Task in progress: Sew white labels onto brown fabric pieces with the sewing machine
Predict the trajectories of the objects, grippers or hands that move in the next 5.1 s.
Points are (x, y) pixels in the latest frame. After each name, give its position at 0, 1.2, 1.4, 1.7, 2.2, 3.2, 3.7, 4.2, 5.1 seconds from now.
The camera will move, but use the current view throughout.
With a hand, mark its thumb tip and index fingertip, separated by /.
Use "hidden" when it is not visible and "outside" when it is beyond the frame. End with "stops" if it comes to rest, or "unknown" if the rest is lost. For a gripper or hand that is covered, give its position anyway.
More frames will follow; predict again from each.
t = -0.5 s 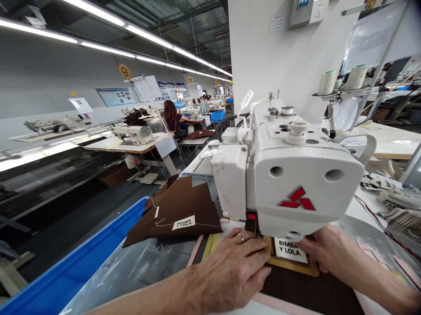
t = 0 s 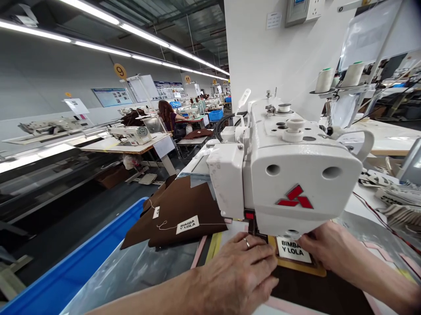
white BIMBA Y LOLA label: (293, 248) (288, 245) (286, 245) (285, 245) (285, 246) (285, 246) hidden hidden (275, 244)
brown fabric piece: (300, 283) (286, 273) (284, 272) (282, 269) (277, 267) (278, 276) (274, 259) (280, 269) (295, 283)
left hand: (280, 283)/(281, 266) (291, 298)/(285, 261) (282, 290)/(284, 257) (277, 290)/(281, 256) (272, 291)/(276, 258) (269, 285)/(272, 262) (265, 262)/(268, 246) (260, 263)/(266, 248) (275, 283)/(275, 252)
right hand: (300, 236)/(306, 248) (297, 265)/(277, 250) (295, 269)/(277, 249) (293, 275)/(275, 248) (294, 271)/(275, 248) (292, 284)/(275, 249) (290, 264)/(282, 247) (289, 263)/(285, 248) (290, 301)/(282, 259)

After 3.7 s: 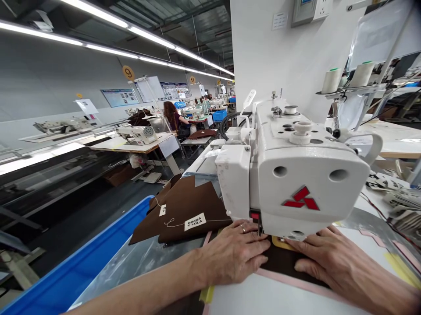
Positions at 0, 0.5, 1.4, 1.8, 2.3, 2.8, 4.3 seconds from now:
brown fabric piece: (280, 257) (281, 259) (286, 277) (285, 276) (288, 275) (290, 276) (291, 258)
left hand: (269, 261)/(273, 246) (264, 262)/(270, 248) (280, 282)/(279, 252) (282, 287)/(288, 251) (281, 289)/(287, 257) (280, 288)/(284, 256) (278, 263)/(281, 240)
right hand: (294, 265)/(286, 247) (294, 264)/(289, 249) (294, 301)/(286, 259) (296, 304)/(284, 262) (309, 296)/(295, 270) (315, 306)/(304, 274) (324, 297)/(311, 265)

